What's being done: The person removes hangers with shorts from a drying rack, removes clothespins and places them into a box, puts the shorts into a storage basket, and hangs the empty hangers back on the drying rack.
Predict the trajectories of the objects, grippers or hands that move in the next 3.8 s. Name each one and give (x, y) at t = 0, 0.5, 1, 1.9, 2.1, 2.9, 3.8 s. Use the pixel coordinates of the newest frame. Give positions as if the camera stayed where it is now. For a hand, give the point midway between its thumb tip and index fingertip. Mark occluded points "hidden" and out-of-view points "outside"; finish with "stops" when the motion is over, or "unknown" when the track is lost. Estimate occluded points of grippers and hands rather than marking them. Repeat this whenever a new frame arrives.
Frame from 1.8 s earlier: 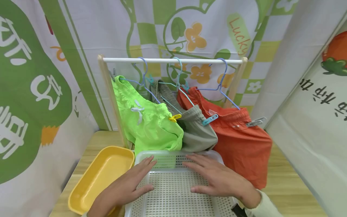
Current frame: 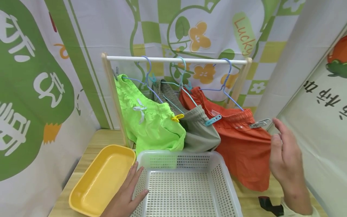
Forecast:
orange-red shorts: (241, 142) (241, 142) (238, 142) (240, 143) (241, 143) (245, 148) (248, 146)
blue wire hanger: (223, 90) (223, 90) (222, 90) (223, 91) (224, 91) (234, 91) (238, 88)
teal clothespin: (189, 87) (189, 87) (189, 87) (187, 88) (187, 88) (196, 89) (196, 83)
gray clothespin: (259, 124) (259, 124) (259, 124) (261, 125) (263, 124) (275, 129) (279, 129)
left hand: (148, 177) (146, 176) (145, 176) (141, 179) stops
right hand: (275, 125) (265, 130) (260, 132) (264, 130) (267, 130) (280, 135) (283, 134)

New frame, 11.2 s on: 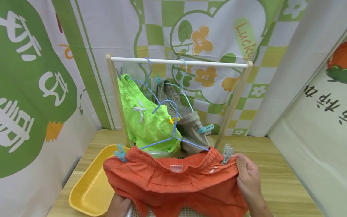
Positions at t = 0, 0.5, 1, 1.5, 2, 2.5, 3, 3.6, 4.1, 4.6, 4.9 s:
orange-red shorts: (175, 186) (184, 186) (191, 191) (193, 195) (193, 198) stops
blue wire hanger: (174, 137) (184, 139) (190, 149) (189, 156) (190, 159) stops
teal clothespin: (120, 153) (134, 151) (141, 163) (141, 173) (143, 176) (143, 178) (142, 178) (120, 170) (113, 175) (113, 182) (113, 187)
gray clothespin: (227, 154) (236, 158) (243, 164) (243, 169) (241, 173) stops
left hand: (137, 190) (139, 185) (130, 167) (142, 167) (145, 174) (146, 175) (142, 173) (124, 169) (119, 174) (124, 174) (137, 168)
right hand: (235, 155) (243, 160) (250, 167) (251, 171) (247, 175) (243, 181) (245, 179) stops

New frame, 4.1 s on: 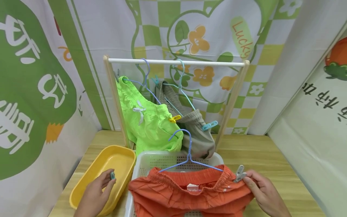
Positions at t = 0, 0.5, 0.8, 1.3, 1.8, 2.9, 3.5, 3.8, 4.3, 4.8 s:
orange-red shorts: (190, 198) (190, 198) (190, 198) (191, 197) (188, 202) (196, 202) (196, 201) (196, 201) (193, 200) (191, 199)
teal clothespin: (113, 175) (112, 183) (112, 188) (112, 197) stops
gray clothespin: (240, 174) (240, 174) (240, 173) (240, 174) (239, 174) (238, 171) (235, 170) (233, 169) (230, 167) (184, 158)
left hand: (119, 174) (124, 174) (136, 167) (188, 184) (232, 187) (238, 174) (248, 175) (248, 173) (235, 165) (187, 156)

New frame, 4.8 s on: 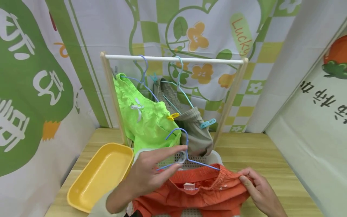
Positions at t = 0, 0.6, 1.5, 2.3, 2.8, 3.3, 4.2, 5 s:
orange-red shorts: (189, 197) (189, 196) (185, 191) (183, 191) (183, 191) (183, 191) (183, 195) (187, 192)
blue wire hanger: (188, 159) (188, 160) (193, 152) (189, 152) (189, 153) (190, 154) (201, 161) (189, 150)
gray clothespin: (182, 157) (118, 152) (107, 178) (110, 186) stops
left hand: (185, 154) (122, 154) (113, 178) (116, 180) (133, 170) (140, 172) (146, 173) (142, 169)
right hand: (240, 175) (241, 175) (244, 172) (241, 170) (241, 171) (235, 173) (225, 174) (240, 170)

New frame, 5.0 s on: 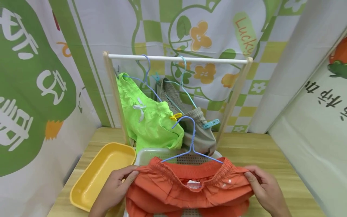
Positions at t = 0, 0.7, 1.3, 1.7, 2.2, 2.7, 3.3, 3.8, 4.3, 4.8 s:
orange-red shorts: (190, 192) (193, 189) (190, 188) (191, 188) (187, 183) (186, 185) (186, 191) (181, 195) stops
blue wire hanger: (192, 150) (194, 149) (183, 156) (182, 155) (165, 150) (160, 146) (173, 160) (185, 171) (188, 169) (198, 171)
left hand: (145, 169) (154, 172) (165, 170) (163, 168) (151, 164) (146, 164) (156, 172) (165, 179) (167, 178) (162, 182)
right hand: (243, 171) (248, 169) (238, 170) (240, 169) (246, 166) (239, 171) (241, 171) (231, 179) (235, 181) (248, 185)

